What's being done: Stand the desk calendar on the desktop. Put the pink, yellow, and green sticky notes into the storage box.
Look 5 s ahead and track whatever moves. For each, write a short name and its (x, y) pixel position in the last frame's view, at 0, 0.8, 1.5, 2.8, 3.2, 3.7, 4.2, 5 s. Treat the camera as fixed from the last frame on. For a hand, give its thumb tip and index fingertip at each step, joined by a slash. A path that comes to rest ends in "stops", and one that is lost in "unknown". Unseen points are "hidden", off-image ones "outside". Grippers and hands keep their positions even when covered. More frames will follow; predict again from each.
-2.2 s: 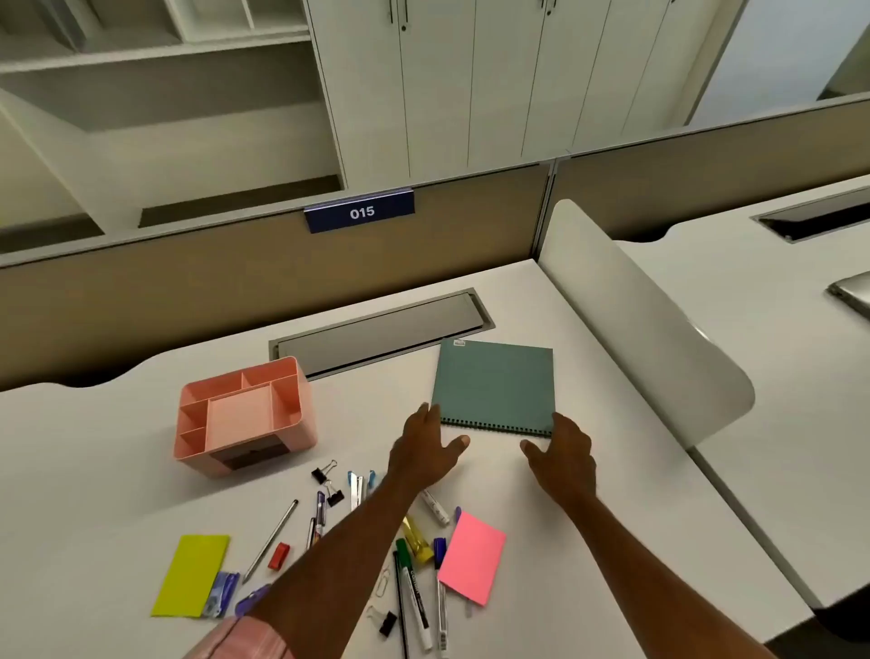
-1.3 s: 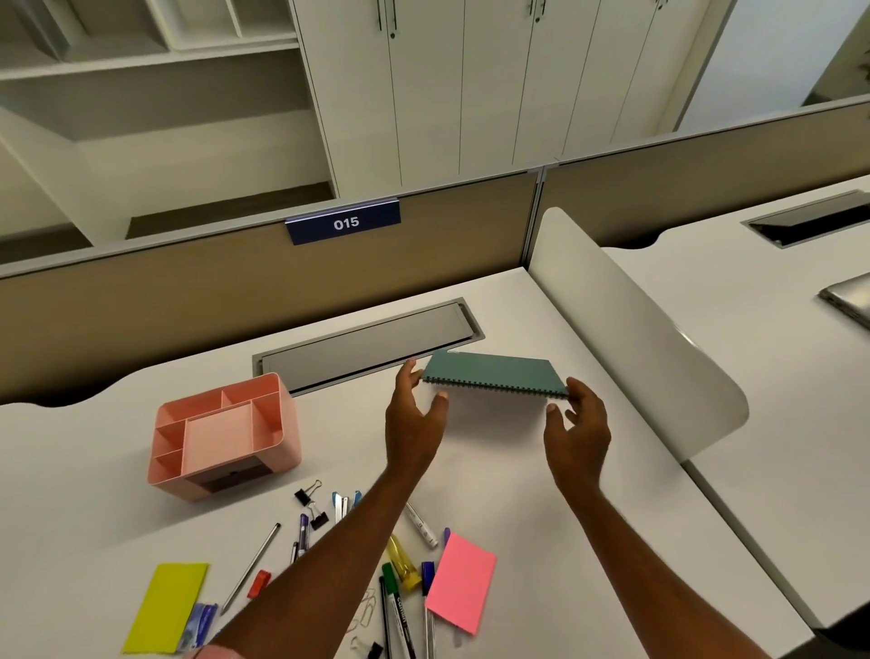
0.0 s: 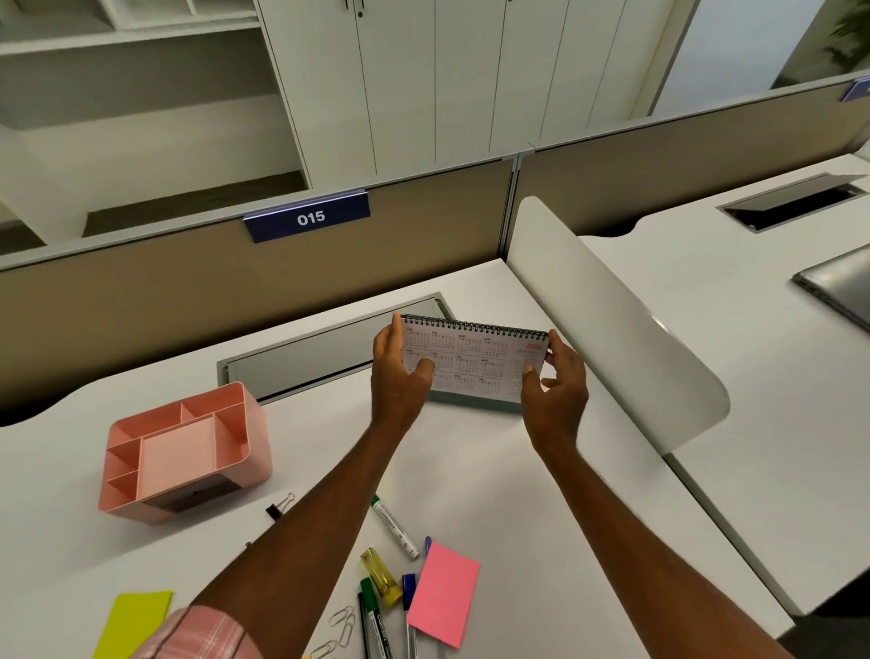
pink sticky notes: (444, 594) (444, 594) (444, 594) (444, 594) (434, 596) (423, 593) (267, 496) (192, 396)
left hand: (426, 361)/(395, 315) (412, 418)/(406, 351) (400, 417)/(404, 357) (398, 521)/(403, 492) (397, 588)/(395, 559) (398, 584)/(395, 579) (232, 493)/(224, 475) (153, 396)/(153, 387)
right hand: (534, 368)/(555, 331) (494, 430)/(530, 377) (500, 421)/(519, 380) (451, 564)/(497, 494) outside/(455, 561) (415, 647)/(429, 552) (279, 473)/(269, 460) (209, 372)/(201, 369)

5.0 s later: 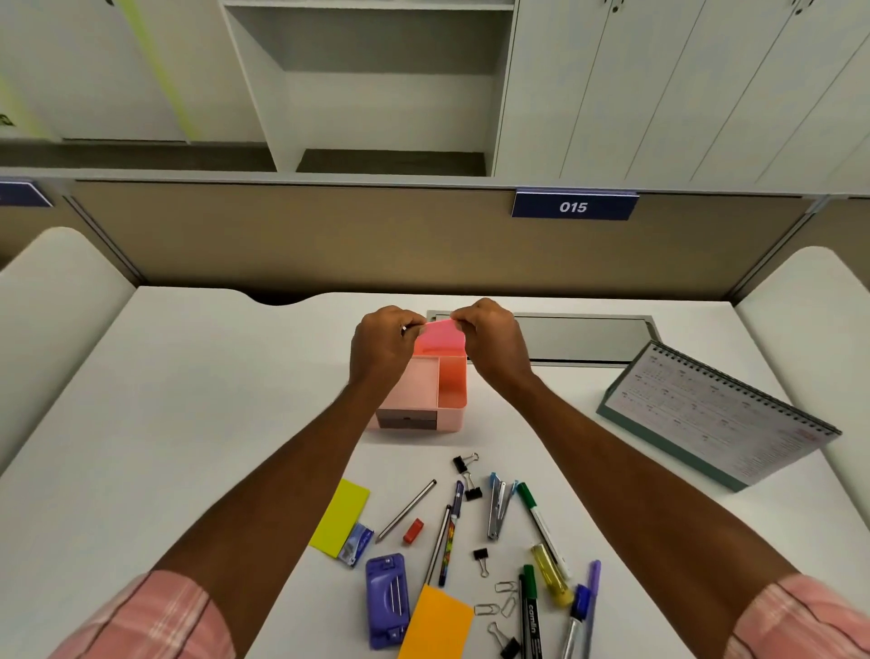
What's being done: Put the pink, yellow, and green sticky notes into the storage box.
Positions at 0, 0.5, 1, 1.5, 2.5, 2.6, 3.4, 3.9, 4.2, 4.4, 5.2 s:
orange-yellow sticky notes: (436, 626) (436, 626) (436, 626) (436, 626) (446, 636) (443, 629) (441, 353) (438, 333) (436, 342) stops
left hand: (418, 326)/(419, 318) (419, 327)/(418, 327) (414, 338)/(406, 322) (444, 518)/(444, 496) (436, 619)/(432, 597) (431, 582)/(431, 582) (412, 343)/(414, 338) (413, 318)/(411, 313) (417, 339)/(410, 333) (415, 338)/(411, 334) (369, 476)/(326, 448)
right hand: (465, 322)/(456, 317) (464, 336)/(459, 338) (470, 339)/(471, 328) (470, 455)/(471, 439) (458, 617)/(459, 581) (464, 604)/(464, 587) (478, 342)/(469, 340) (466, 321)/(461, 318) (460, 348)/(456, 347) (460, 356)/(459, 349) (501, 454)/(502, 430)

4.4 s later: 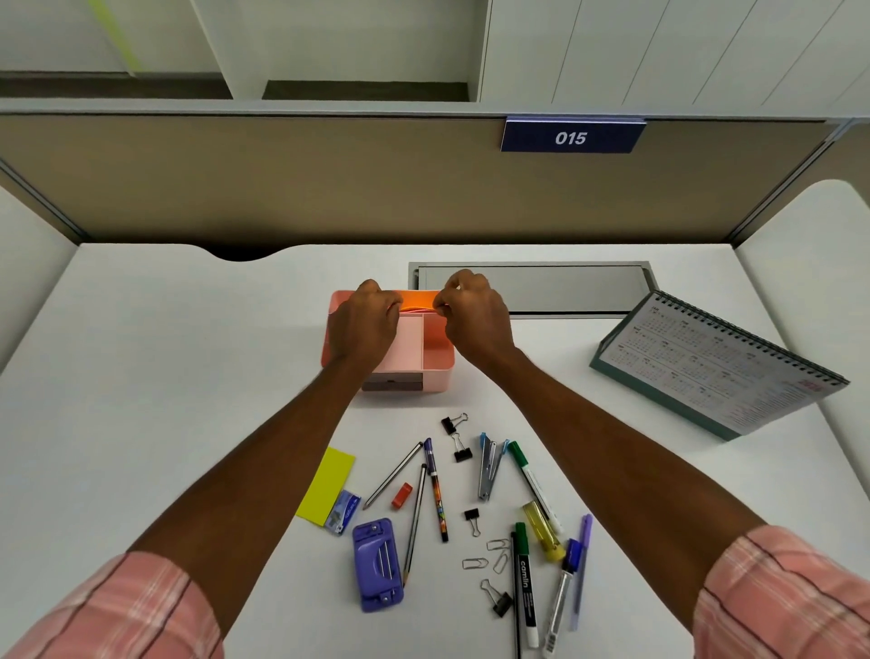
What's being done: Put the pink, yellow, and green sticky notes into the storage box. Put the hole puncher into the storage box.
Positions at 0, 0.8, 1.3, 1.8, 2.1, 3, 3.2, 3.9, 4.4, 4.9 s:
lime green sticky notes: (326, 486) (326, 486) (325, 474) (343, 489) (388, 474) (418, 276) (418, 288) (416, 307) stops
left hand: (395, 295)/(391, 291) (352, 444)/(305, 417) (351, 483)/(305, 479) (334, 465)/(328, 465) (370, 449)/(367, 443) (396, 268)/(388, 254) (399, 276)/(392, 268) (388, 296)/(374, 295) (376, 336)/(374, 327) (334, 554)/(333, 512)
right hand: (446, 313)/(445, 306) (491, 416)/(492, 391) (462, 512)/(462, 486) (415, 513)/(414, 485) (408, 456)/(413, 428) (446, 272)/(441, 261) (440, 279)/(437, 266) (440, 322)/(440, 307) (455, 348)/(459, 320) (452, 527)/(447, 494)

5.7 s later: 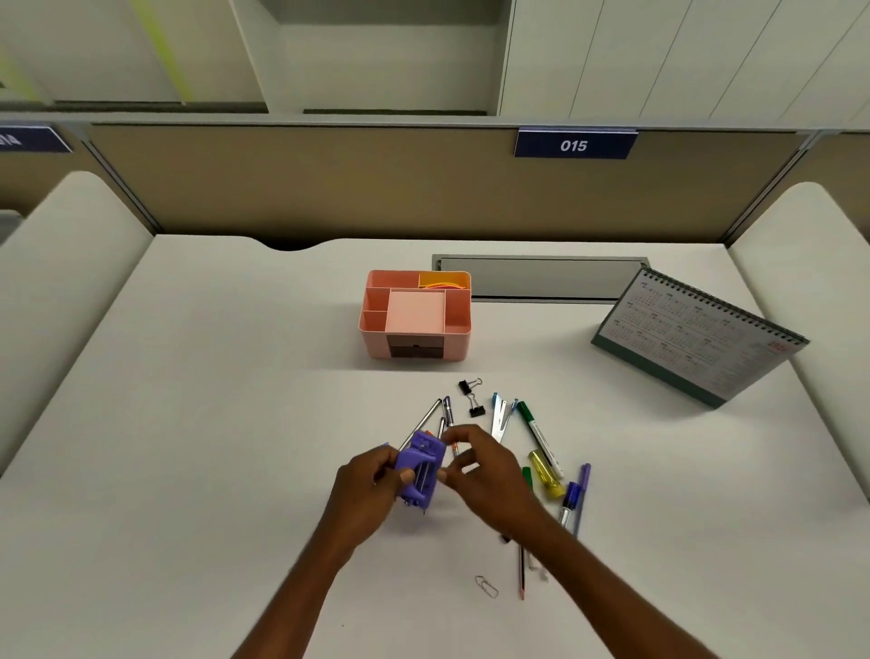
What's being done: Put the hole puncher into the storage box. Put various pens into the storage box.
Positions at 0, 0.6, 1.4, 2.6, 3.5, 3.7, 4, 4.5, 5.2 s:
purple hole puncher: (420, 469) (462, 323) stops
white marker with green cap: (538, 436) (538, 436) (538, 436) (538, 436) (538, 436) (534, 425) (537, 424) (495, 406) (359, 276)
black marker with green cap: (526, 478) (526, 478) (526, 478) (526, 478) (526, 478) (526, 478) (526, 478) (526, 478) (529, 529)
left hand: (406, 473)/(407, 474) (447, 321)/(445, 308) (452, 346)/(456, 303) (461, 348)/(459, 315) (474, 358)/(465, 323) (489, 395)/(490, 369) (495, 416)/(499, 406) (486, 392)/(478, 382) (347, 257)/(342, 251)
right hand: (440, 470)/(441, 438) (466, 340)/(468, 292) (455, 337)/(455, 297) (466, 346)/(464, 317) (525, 407)/(533, 388) (528, 432)/(538, 423) (543, 434)/(544, 432) (498, 421)/(499, 401) (520, 476)/(522, 474)

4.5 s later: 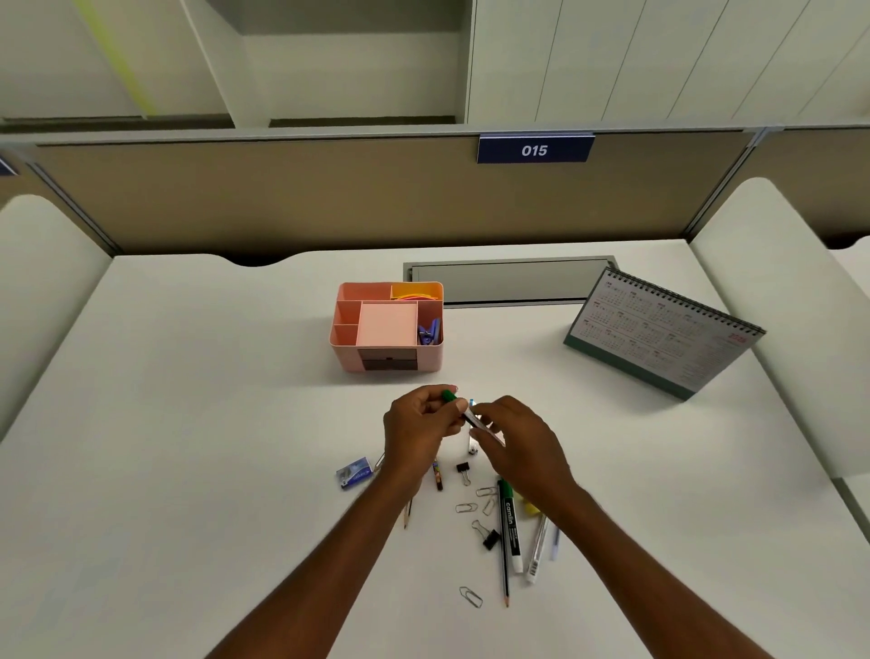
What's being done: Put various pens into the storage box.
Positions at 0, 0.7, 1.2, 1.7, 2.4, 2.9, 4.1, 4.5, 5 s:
white marker with green cap: (469, 414) (323, 292) (331, 302) (337, 304) (340, 304) stops
black marker with green cap: (513, 527) (511, 538) (514, 534) (503, 500) (500, 491) (481, 469) (334, 343) (318, 299) (343, 303)
white marker with blue cap: (537, 548) (537, 548) (537, 548) (537, 548) (537, 548) (537, 548) (537, 548) (541, 533) (547, 509)
left hand: (459, 401)/(451, 391) (309, 274)/(304, 267) (325, 283)/(315, 280) (337, 290)/(328, 285) (339, 294)/(323, 283) (460, 414)/(453, 377) (321, 328)/(304, 319) (301, 284)/(291, 279) (335, 285)/(329, 278)
right hand: (473, 429)/(472, 409) (499, 483)/(501, 480) (497, 472)/(495, 468) (492, 455)/(491, 444) (491, 450)/(489, 435) (479, 437)/(483, 416) (564, 505)/(573, 507) (538, 515)/(553, 498) (544, 512)/(563, 492)

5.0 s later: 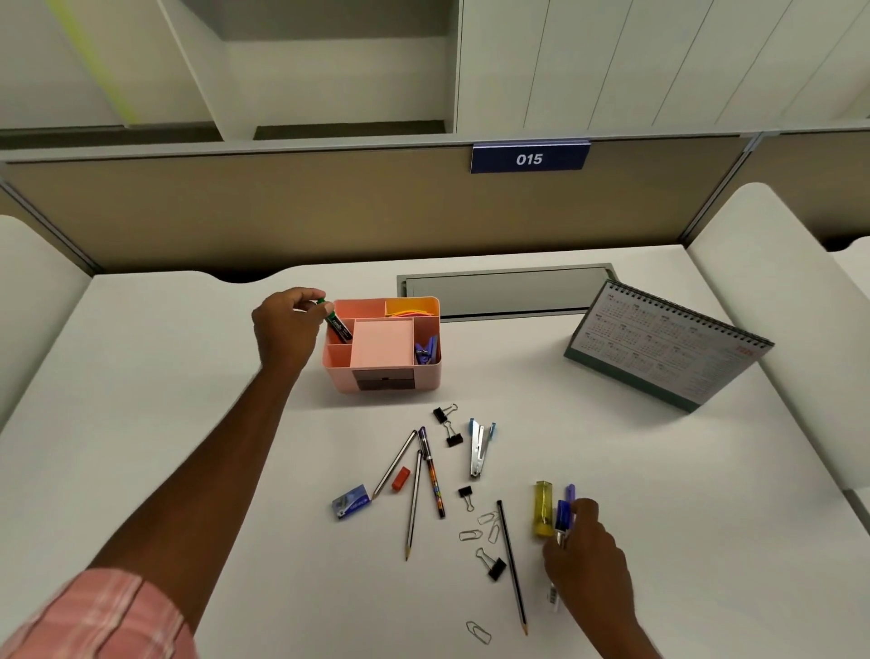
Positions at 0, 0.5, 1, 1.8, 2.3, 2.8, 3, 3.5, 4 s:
white marker with blue cap: (559, 543) (560, 524) (535, 494) (452, 477) (311, 317) (323, 324) (330, 325) stops
left hand: (327, 305)/(321, 298) (336, 307)/(327, 294) (407, 356)/(404, 345) (438, 446)/(438, 430) (296, 296)/(290, 286) (319, 312)/(304, 298) (329, 317)/(309, 300) (338, 325)/(307, 306) (470, 549)/(481, 546)
right hand: (552, 538)/(571, 516) (551, 520)/(571, 487) (530, 503)/(532, 489) (474, 513)/(483, 478) (526, 534)/(527, 519) (537, 525)/(537, 509) (543, 524)/(543, 509) (524, 556)/(533, 548) (513, 593)/(524, 600)

